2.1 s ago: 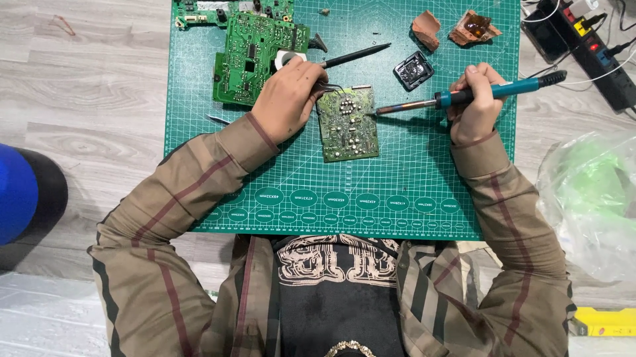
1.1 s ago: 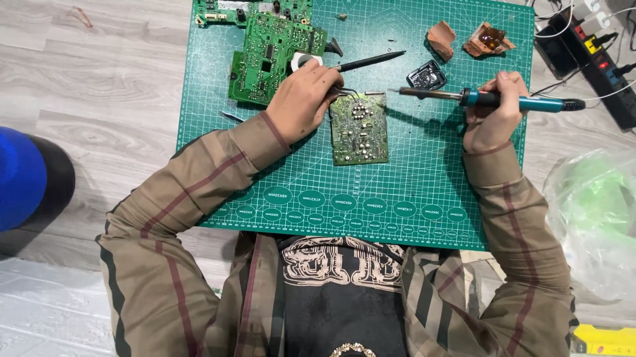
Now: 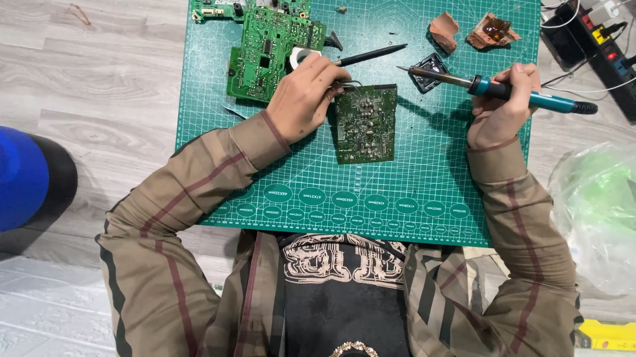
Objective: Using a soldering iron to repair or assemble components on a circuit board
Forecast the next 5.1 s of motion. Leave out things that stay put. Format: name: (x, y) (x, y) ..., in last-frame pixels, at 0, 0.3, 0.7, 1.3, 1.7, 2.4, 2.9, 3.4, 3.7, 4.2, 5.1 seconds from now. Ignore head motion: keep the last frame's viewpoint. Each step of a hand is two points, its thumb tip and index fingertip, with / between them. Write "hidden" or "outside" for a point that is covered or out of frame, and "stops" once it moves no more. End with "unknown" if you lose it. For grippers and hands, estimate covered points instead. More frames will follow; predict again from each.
small green circuit board: (365, 124) (368, 123) (365, 125) (368, 133) (369, 135) (371, 141) (369, 142) (378, 131) (381, 128) (382, 120) (380, 119)
teal soldering iron: (487, 88) (502, 78) (509, 74) (511, 71) (511, 72) (509, 74) (512, 71) (524, 57) (522, 56) (506, 65) (506, 64)
curved black tweezers: (343, 83) (329, 69) (337, 73) (338, 80) (335, 97) (332, 97) (331, 100) (338, 121) (341, 133) (347, 153) (341, 117)
left hand: (338, 87)/(345, 78) (341, 89)/(343, 76) (340, 88)/(344, 77) (343, 96)/(345, 86) (339, 107)/(342, 99) (341, 115)/(344, 109) (340, 115)/(345, 109) (367, 143)/(372, 141) (358, 157)/(358, 157) (344, 159)/(352, 144) (350, 154)/(378, 63)
right hand: (524, 69)/(512, 77) (555, 73)/(519, 65) (564, 72)/(522, 64) (565, 71)/(525, 63) (564, 71)/(527, 63) (561, 71)/(524, 65) (562, 68)/(528, 63) (544, 65)/(539, 51) (549, 65)/(536, 52) (525, 60)/(521, 59) (527, 58)/(522, 57)

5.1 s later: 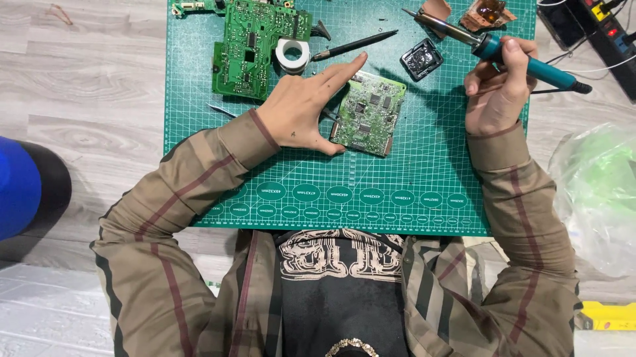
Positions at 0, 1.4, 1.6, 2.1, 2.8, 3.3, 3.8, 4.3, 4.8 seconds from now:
small green circuit board: (369, 114) (354, 110) (353, 109) (352, 111) (352, 111) (352, 111) (352, 111) (343, 120) (345, 121)
teal soldering iron: (495, 52) (473, 78) (471, 78) (469, 78) (468, 77) (468, 77) (467, 76) (448, 82) (473, 73)
curved black tweezers: (328, 113) (333, 84) (335, 89) (330, 103) hidden hidden hidden (331, 84) (322, 77)
left hand: (340, 150)/(362, 56) (322, 84)/(338, 71) (330, 91)/(340, 77) (333, 87)/(346, 73) (329, 89)/(346, 77) (329, 89)/(345, 75) (331, 90)/(345, 78) (326, 82)/(335, 72) (314, 82)/(316, 70)
right hand: (515, 45)/(510, 44) (490, 51)/(487, 64) (488, 50)/(485, 66) (486, 50)/(485, 66) (486, 51)/(484, 68) (487, 50)/(485, 67) (485, 49)/(484, 66) (456, 62)/(463, 71) (498, 49)/(491, 62)

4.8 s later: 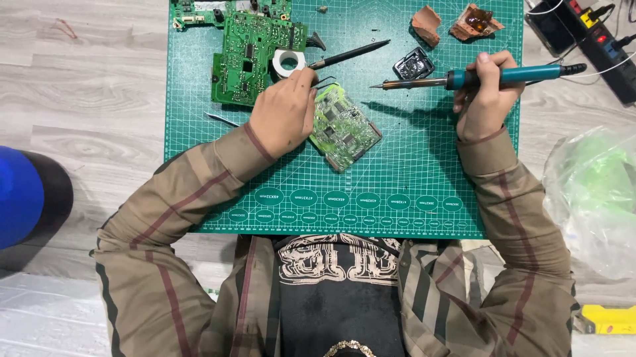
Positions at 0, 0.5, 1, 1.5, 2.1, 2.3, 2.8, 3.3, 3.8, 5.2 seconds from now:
small green circuit board: (341, 127) (344, 141) (344, 144) (331, 137) (332, 146) (340, 144) (356, 143) (356, 143) (346, 109) (347, 111)
teal soldering iron: (465, 79) (465, 78) (463, 78) (452, 82) (447, 86) (458, 79) (473, 74) (472, 73) (463, 69) (456, 88)
curved black tweezers: (318, 84) (318, 92) (319, 105) (301, 122) (294, 119) (303, 117) (313, 113) (319, 112) (306, 87) (315, 127)
left hand: (311, 90)/(312, 79) (324, 102)/(331, 87) (319, 108)/(326, 102) (295, 112)/(302, 108) (302, 129)/(296, 119) (303, 126)/(304, 116) (317, 118)/(331, 98) (328, 121)/(337, 101) (316, 103)/(312, 80) (305, 124)/(303, 128)
right hand: (488, 56)/(482, 69) (486, 55)/(480, 69) (484, 56)/(478, 68) (476, 58)/(465, 75) (468, 61)/(454, 78) (483, 55)/(469, 73) (501, 49)/(486, 67) (499, 49)/(484, 65) (476, 56)/(477, 62) (457, 81)/(464, 78)

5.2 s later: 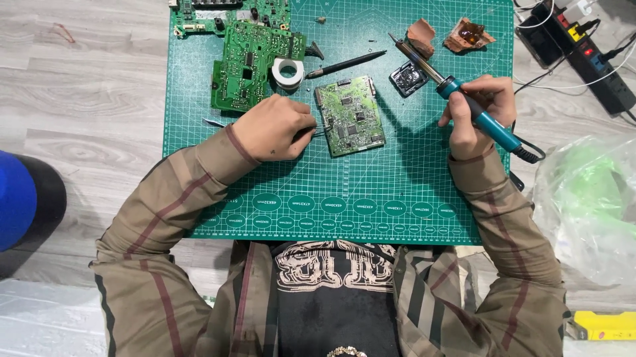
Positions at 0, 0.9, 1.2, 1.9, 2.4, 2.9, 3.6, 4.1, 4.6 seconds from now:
small green circuit board: (350, 116) (366, 96) stops
teal soldering iron: (456, 95) (430, 120) (400, 157) (373, 171) stops
curved black tweezers: (318, 131) (327, 109) (324, 110) (326, 104) stops
left hand: (309, 127)/(306, 132) (321, 101)/(326, 97) stops
right hand: (458, 89)/(465, 86) (421, 115)/(431, 117) (392, 159)/(398, 163) (361, 181)/(363, 173) (356, 177)/(358, 170) stops

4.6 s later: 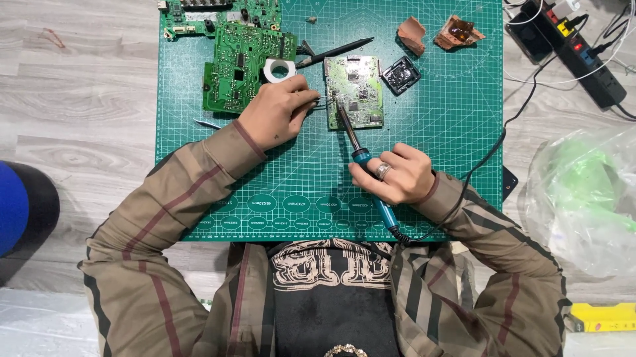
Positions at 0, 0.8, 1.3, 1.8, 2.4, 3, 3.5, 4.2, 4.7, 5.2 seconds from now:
small green circuit board: (353, 93) (353, 93) (353, 93) (353, 93) (353, 93) (353, 93) (353, 93) (353, 93) (351, 99) (348, 120)
teal soldering iron: (367, 166) (367, 166) (367, 166) (366, 166) (369, 166) (419, 124) (460, 74) (434, 90) (435, 93) (431, 101)
curved black tweezers: (318, 102) (318, 102) (319, 102) (318, 102) (317, 96) (310, 91) (309, 91) (310, 85) (311, 85) (318, 80)
left hand: (312, 98)/(320, 97) (311, 97)/(317, 99) (311, 97)/(318, 98) (311, 95)/(316, 98) (312, 94)/(318, 95) (311, 90)/(318, 90) (313, 91)/(317, 90) (309, 85)/(315, 87) (309, 87)/(315, 88) (318, 76)/(324, 79)
right hand: (351, 173)/(354, 166) (351, 173)/(353, 164) (352, 171)/(352, 164) (352, 171)/(352, 164) (357, 172)/(354, 161) (415, 121)/(414, 112) (459, 71)/(452, 62) (444, 75)/(430, 77) (444, 76)/(430, 80) (438, 85)/(425, 88)

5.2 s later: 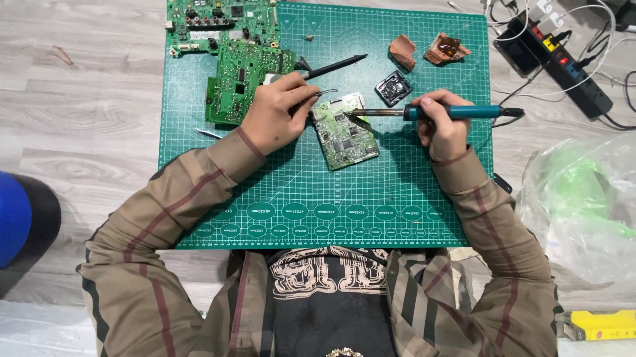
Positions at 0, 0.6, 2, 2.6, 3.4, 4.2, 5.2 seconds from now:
teal soldering iron: (422, 113) (431, 111) (430, 109) (432, 115) (405, 123) stops
curved black tweezers: (316, 94) (348, 65) (306, 81) (309, 96) (287, 104) (293, 145) (295, 123)
left hand: (315, 91)/(321, 94) (334, 60)/(332, 61) (307, 86)/(317, 75) (299, 86)/(307, 88) (298, 88)/(289, 87) (289, 149)/(285, 137) (291, 128)/(288, 123)
right hand: (428, 98)/(416, 102) (440, 96)/(432, 102) (440, 94)/(425, 100) (442, 101)/(428, 105) (409, 114)/(405, 115) (402, 114)/(398, 115) (404, 115)/(398, 117)

